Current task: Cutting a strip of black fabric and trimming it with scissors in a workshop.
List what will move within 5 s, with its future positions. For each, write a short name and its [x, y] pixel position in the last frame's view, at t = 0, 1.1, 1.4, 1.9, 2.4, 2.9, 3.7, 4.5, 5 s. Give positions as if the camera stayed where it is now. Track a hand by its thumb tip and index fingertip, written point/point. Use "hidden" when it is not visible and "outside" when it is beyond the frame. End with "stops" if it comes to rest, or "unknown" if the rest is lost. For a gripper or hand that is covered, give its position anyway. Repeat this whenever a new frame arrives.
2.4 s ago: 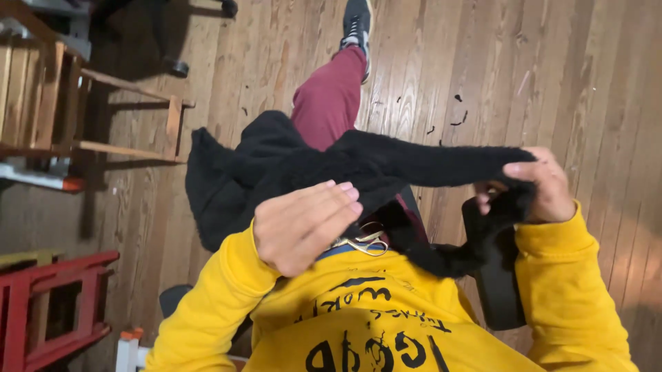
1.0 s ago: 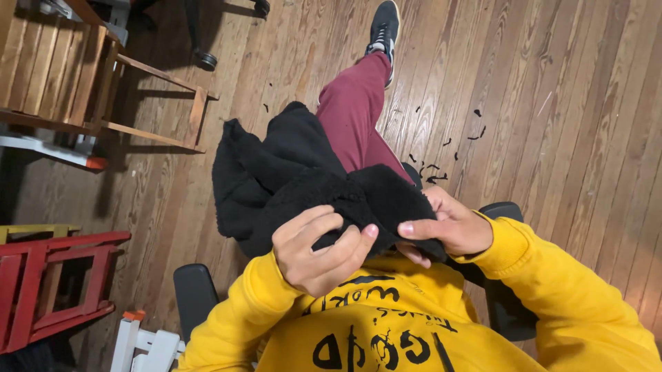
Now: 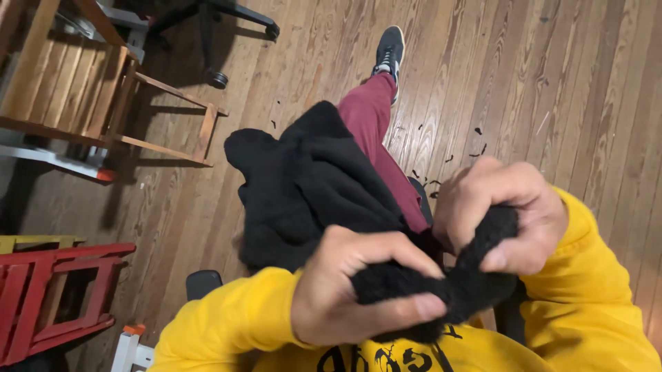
black fleece garment: [310, 196] [307, 172] [297, 174] [298, 169] [292, 174] [292, 172] [299, 175] stops
black fabric strip: [484, 253] [457, 204] [455, 207] [454, 208] [430, 209] [430, 205] [461, 195] [445, 198] [454, 210]
left hand: [429, 299]/[431, 278] [397, 212]/[398, 208] [417, 232]/[407, 193] [347, 190]/[344, 187] [359, 206]/[380, 185] [381, 209]/[383, 198] [359, 179]/[363, 183] [397, 202]/[384, 184] [403, 206]/[404, 191]
right hand: [491, 237]/[469, 223] [446, 222]/[448, 211] [432, 221]/[427, 203] [455, 219]/[460, 208] [414, 205]/[396, 184] [416, 203]/[408, 194] [472, 159]/[465, 158] [421, 194]/[423, 189] [440, 178]/[444, 185]

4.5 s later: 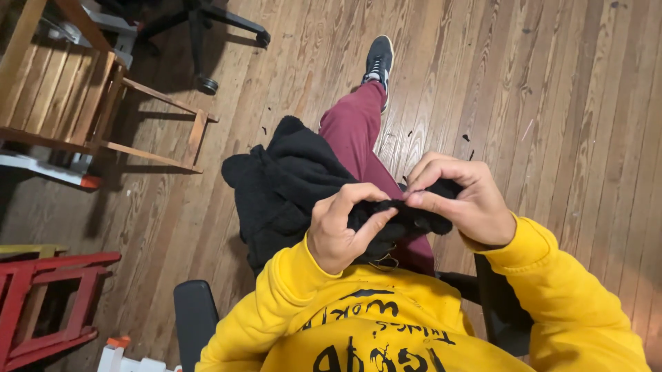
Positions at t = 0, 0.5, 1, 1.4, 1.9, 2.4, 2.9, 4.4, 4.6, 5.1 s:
black fleece garment: [288, 191] [292, 190] [276, 179] [316, 196] [304, 203] [298, 192] [309, 193] stops
black fabric strip: [434, 207] [443, 218] [449, 211] [537, 192] [612, 195] [583, 138] [480, 163] [453, 186] [453, 189] [462, 194]
left hand: [388, 211]/[375, 192] [394, 214]/[395, 199] [366, 202]/[362, 192] [328, 166]/[327, 162] [318, 317]/[321, 321] [361, 267]/[356, 260] [445, 198]/[432, 134] [441, 193]/[428, 181] [441, 192]/[427, 179] [433, 188]/[422, 180]
right hand: [411, 202]/[413, 198] [429, 188]/[433, 194] [471, 175]/[477, 177] [615, 146]/[610, 166] [605, 131]/[635, 75] [661, 85]/[647, 56] [563, 130]/[556, 116] [482, 167]/[483, 166] [489, 153]/[467, 158] [525, 233]/[507, 208]

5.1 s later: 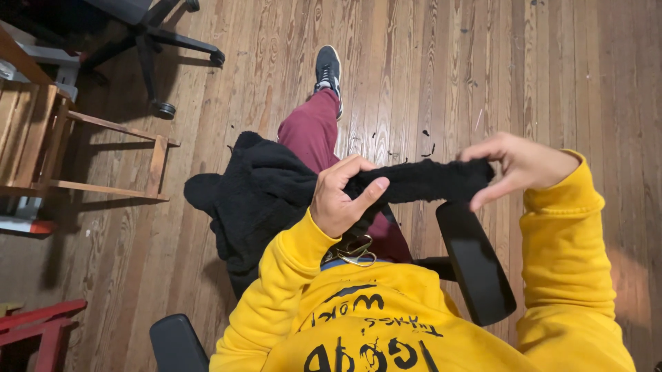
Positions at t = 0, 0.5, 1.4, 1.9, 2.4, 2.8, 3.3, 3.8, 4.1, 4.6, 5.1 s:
black fleece garment: [261, 202] [261, 202] [268, 215] [56, 296] outside outside outside [121, 195] [97, 194] hidden hidden
black fabric strip: [424, 181] [429, 160] [372, 218] [360, 250] [261, 254] stops
gold-handled scissors: [350, 253] [350, 253] [350, 253] [350, 253] [329, 283] [342, 284] [291, 262] [314, 276] [328, 280] [325, 277] [328, 273]
left hand: [384, 182]/[374, 175] [379, 182]/[366, 159] [299, 268]/[260, 202] [81, 300]/[31, 313] unknown
right hand: [479, 211]/[461, 189] [504, 140]/[494, 140] [394, 214]/[364, 185] [368, 245]/[355, 218] [355, 294]/[330, 280] [347, 287]/[339, 273] [295, 279]/[287, 261] [314, 281]/[309, 268] [326, 273]/[327, 264] [335, 276]/[328, 262] [340, 263]/[326, 256]

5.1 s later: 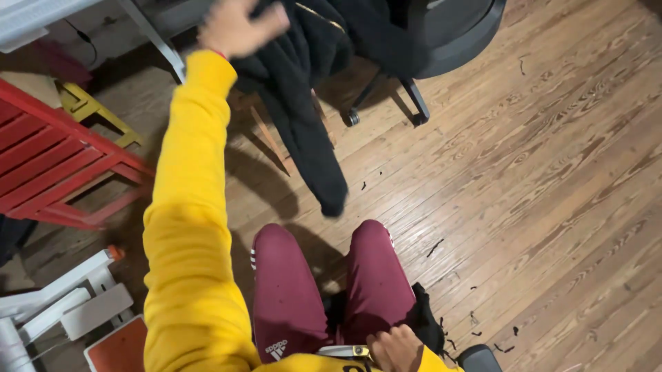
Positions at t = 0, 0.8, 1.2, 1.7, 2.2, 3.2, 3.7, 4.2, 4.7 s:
black fabric strip: [426, 318] [344, 353] outside outside outside outside outside outside outside
gold-handled scissors: [357, 351] [326, 255] outside outside outside outside outside outside hidden
right hand: [377, 356]/[370, 337] [349, 242]/[340, 260] outside outside outside outside outside [287, 286]/[281, 275] outside/[241, 354]

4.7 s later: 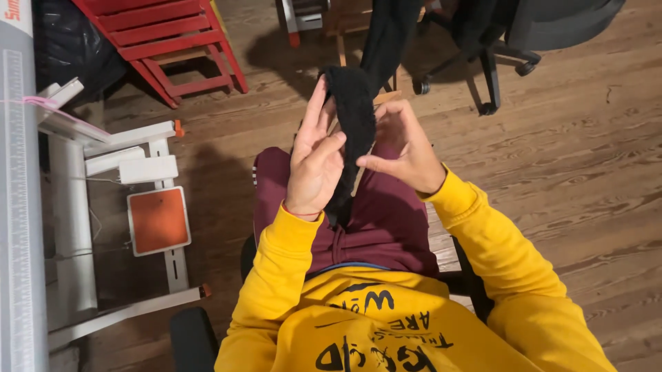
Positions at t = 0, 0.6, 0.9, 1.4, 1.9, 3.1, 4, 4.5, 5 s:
black fabric strip: [354, 124] [385, 130] [370, 143] [353, 155] [350, 156] [366, 152] [429, 103] [448, 81] [359, 194]
left hand: [344, 137]/[329, 75] [368, 176]/[375, 159] [366, 169]/[368, 145] [359, 158]/[358, 142] [348, 153]/[342, 142] [372, 168]/[350, 126] [375, 198]/[376, 169] [316, 149]/[310, 141] [273, 177]/[263, 175]
right hand: [361, 160]/[377, 116] [440, 80]/[437, 91] [389, 123]/[394, 102] [364, 149]/[372, 138] [371, 146]/[372, 132] [376, 143]/[377, 133] [508, 3]/outside [572, 7]/outside [441, 165]/[426, 137]

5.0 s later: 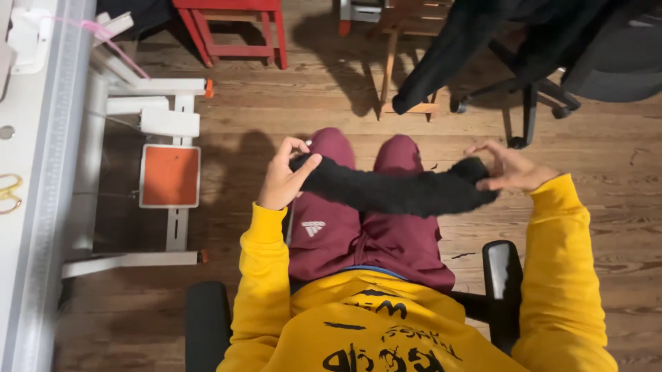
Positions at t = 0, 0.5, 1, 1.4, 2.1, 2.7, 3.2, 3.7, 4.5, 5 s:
black fabric strip: [393, 191] [352, 194] [308, 186] [295, 189] [293, 195] [295, 189] [278, 170] [268, 185] [292, 184] [274, 190]
left hand: [315, 153]/[304, 149] [299, 199]/[300, 175] [271, 183]/[264, 164] [253, 195]/[242, 178] [216, 225]/[214, 216] [209, 203]/[210, 199] [163, 203]/[159, 206] [111, 234]/[125, 238] [282, 202]/[264, 173] [329, 161]/[308, 124]
right hand: [481, 181]/[473, 149] [321, 179]/[306, 160] [276, 167]/[268, 158] [264, 173]/[262, 170] [278, 135]/[276, 121] [365, 153]/[359, 148] [370, 103]/[370, 86] [387, 100]/[392, 84] [357, 160]/[347, 131] [350, 166]/[331, 124]

